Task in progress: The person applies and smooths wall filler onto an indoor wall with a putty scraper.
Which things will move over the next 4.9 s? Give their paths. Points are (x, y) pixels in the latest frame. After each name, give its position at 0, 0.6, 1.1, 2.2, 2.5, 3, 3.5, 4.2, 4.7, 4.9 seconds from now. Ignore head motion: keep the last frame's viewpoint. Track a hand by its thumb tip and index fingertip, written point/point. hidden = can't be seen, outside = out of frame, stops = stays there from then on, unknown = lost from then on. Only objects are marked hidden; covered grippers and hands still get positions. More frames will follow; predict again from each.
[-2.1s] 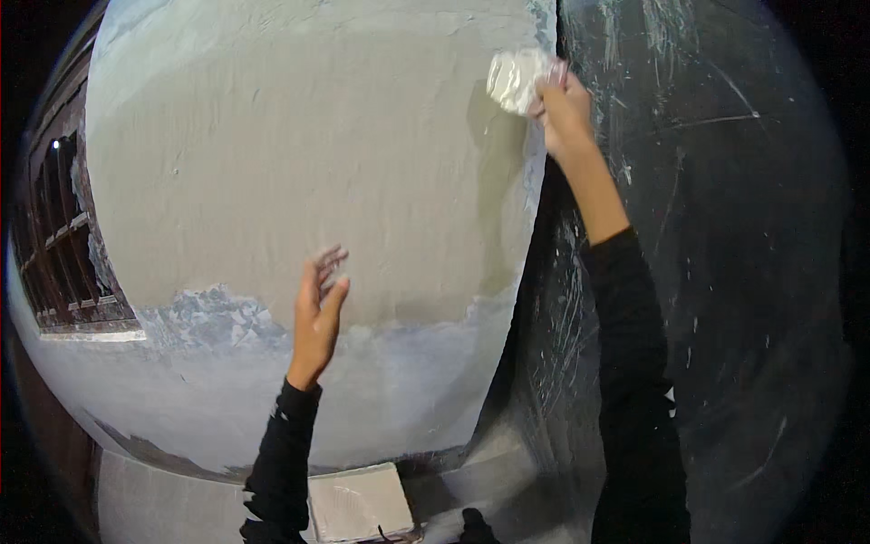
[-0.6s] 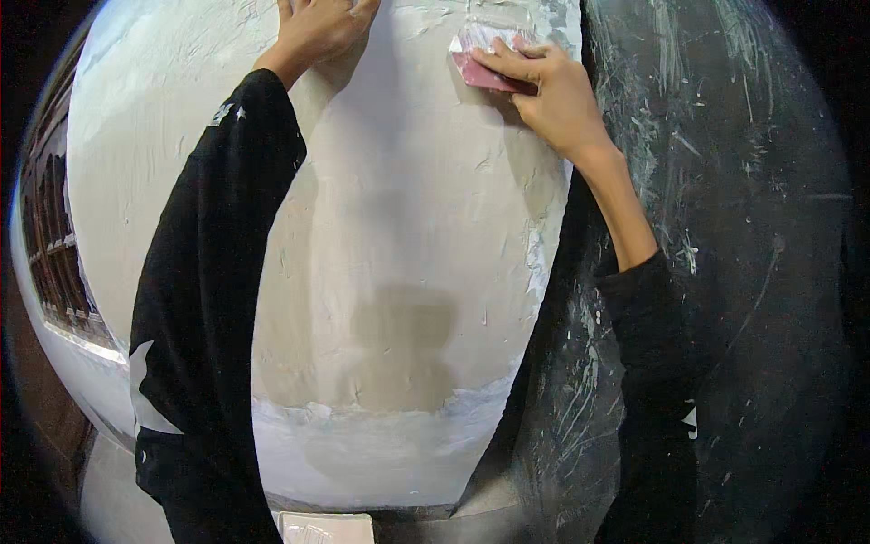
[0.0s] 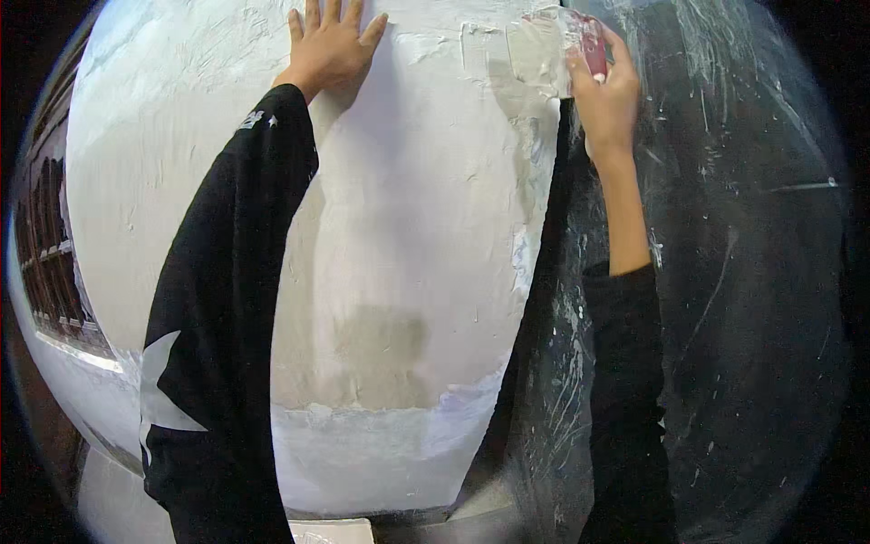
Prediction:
pink putty scraper coated in white filler: (560, 50) (565, 52) (503, 55) (540, 61) (567, 58) (513, 59) (550, 65) (534, 64) (482, 179) (380, 333)
right hand: (571, 54)/(586, 27) (572, 52)/(601, 28) (517, 54)/(538, 25) (555, 64)/(587, 38) (578, 60)/(609, 39) (529, 59)/(552, 29) (561, 65)/(588, 41) (553, 68)/(582, 45) (493, 182)/(531, 142) (381, 341)/(420, 286)

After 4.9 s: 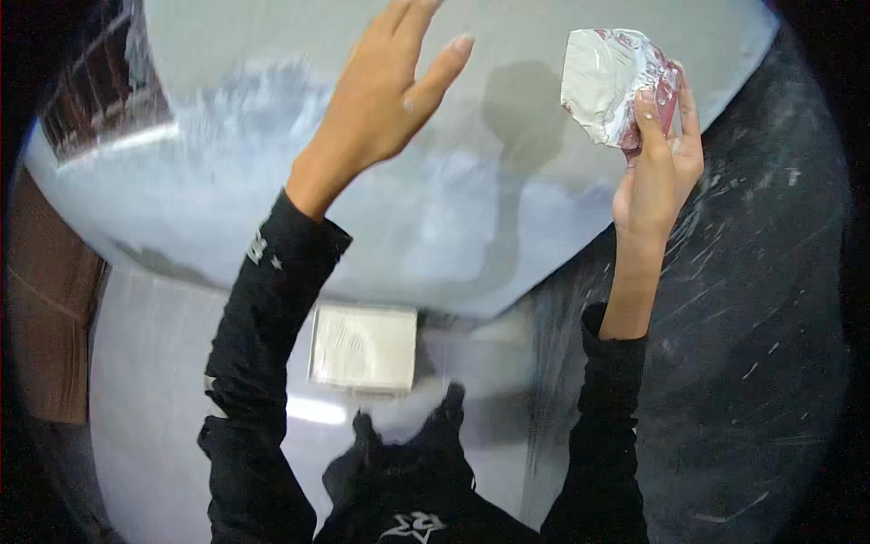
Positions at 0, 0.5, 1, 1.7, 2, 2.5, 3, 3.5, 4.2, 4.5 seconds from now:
pink putty scraper coated in white filler: (620, 87) (462, 285) (451, 315) (430, 313) (407, 322) (404, 330) (405, 332) (428, 269) (726, 81) hidden
left hand: (460, 50)/outside (345, 344)/(332, 315) (355, 352)/(349, 340) (357, 336)/(344, 337) (355, 340)/(340, 341) (367, 354)/(341, 351) (360, 361)/(335, 356) (336, 312)/(335, 285) (591, 36)/(577, 10) unknown
right hand: (640, 92)/(667, 70) (468, 288)/(480, 265) (458, 319)/(462, 304) (436, 319)/(434, 299) (415, 325)/(409, 306) (411, 328)/(400, 311) (413, 328)/(399, 313) (438, 265)/(444, 252) (757, 93)/(724, 73) unknown

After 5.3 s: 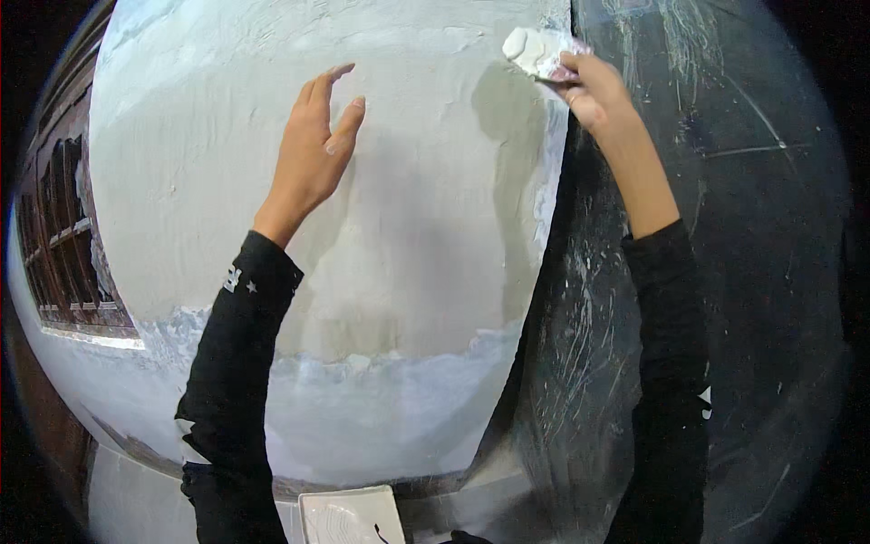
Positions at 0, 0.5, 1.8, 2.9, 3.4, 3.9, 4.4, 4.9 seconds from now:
pink putty scraper coated in white filler: (545, 54) (529, 4) (492, 82) (565, 26) (578, 8) (537, 18) (500, 25) (545, 10)
left hand: (358, 101)/(347, 67) (402, 32)/outside outside outside outside outside outside outside
right hand: (555, 52)/(554, 46) outside (524, 101)/(486, 77) (579, 25)/(588, 5) (590, 11)/outside (567, 7)/outside (524, 27)/(537, 8) outside

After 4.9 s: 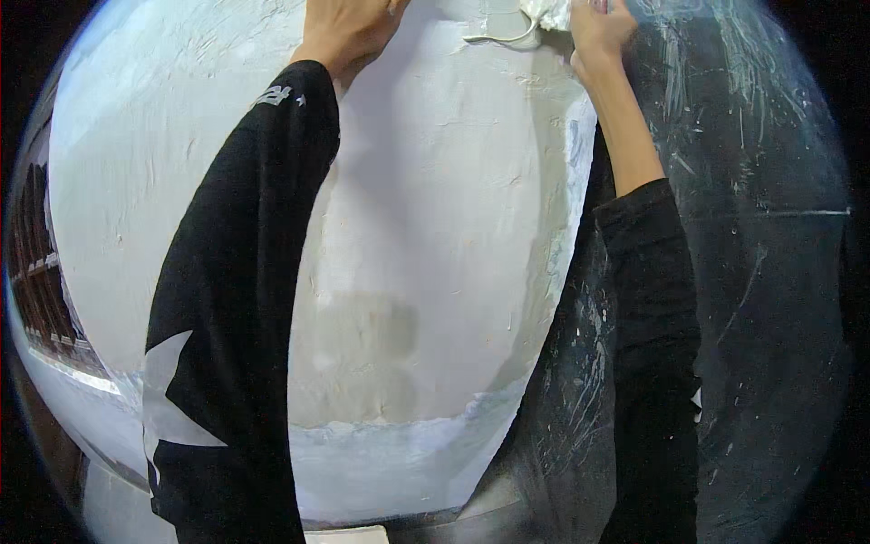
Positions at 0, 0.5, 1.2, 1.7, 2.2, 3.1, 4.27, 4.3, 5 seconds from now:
pink putty scraper coated in white filler: (557, 12) (522, 11) (571, 36) (545, 55) (572, 84) (421, 457) (351, 523) (351, 522) (344, 526)
left hand: outside outside outside outside (347, 79)/(328, 29) (318, 527)/(310, 514) outside/(289, 531) outside/(288, 530) outside/(274, 537)
right hand: outside outside (580, 37)/(585, 10) (569, 46)/(587, 21) (586, 88)/(607, 71) (424, 456)/(438, 432) (373, 515)/(339, 506) (371, 515)/(338, 506) (340, 514)/(316, 498)

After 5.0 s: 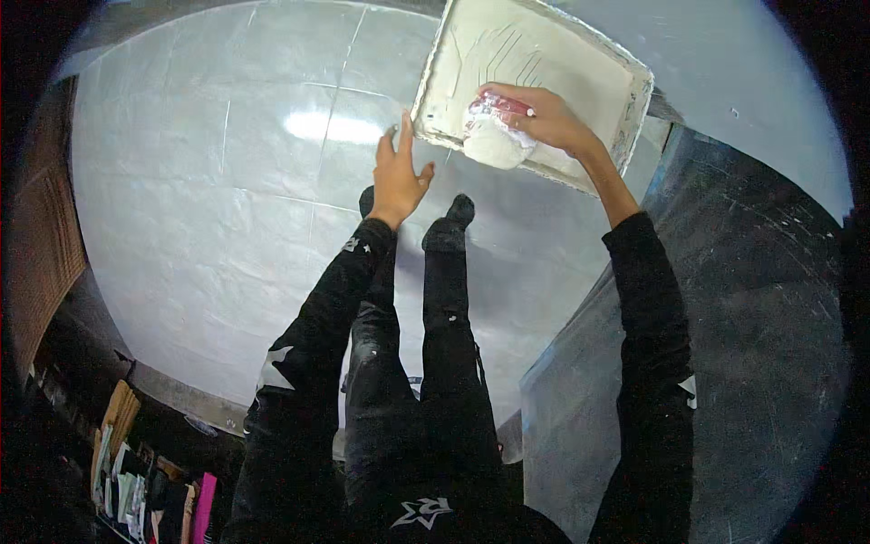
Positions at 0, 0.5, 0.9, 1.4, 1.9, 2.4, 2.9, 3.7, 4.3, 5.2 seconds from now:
pink putty scraper coated in white filler: (499, 129) (542, 103) (555, 64) (602, 29) hidden hidden hidden hidden hidden hidden
left hand: (434, 167)/(399, 113) (367, 112)/(344, 50) (352, 26)/outside outside (310, 6)/outside unknown
right hand: (502, 117)/(480, 90) (577, 105)/(591, 51) (579, 93)/(607, 47) (609, 59)/(627, 26) unknown

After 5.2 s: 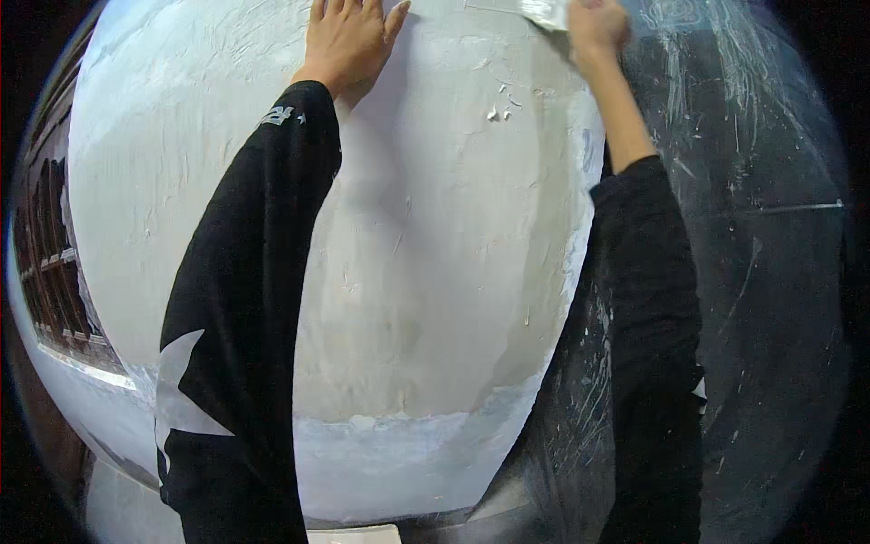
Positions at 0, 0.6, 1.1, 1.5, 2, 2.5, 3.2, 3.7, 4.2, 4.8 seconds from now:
pink putty scraper coated in white filler: (549, 12) (556, 11) (528, 19) (506, 26) (514, 21) (569, 39) (501, 72) (497, 90) (561, 106) (586, 87)
right hand: (583, 4)/outside outside outside (548, 5)/(545, 1) outside (587, 30)/(586, 18) (533, 55)/(533, 34) (521, 82)/(536, 55) (578, 102)/(590, 83) (606, 90)/(611, 70)

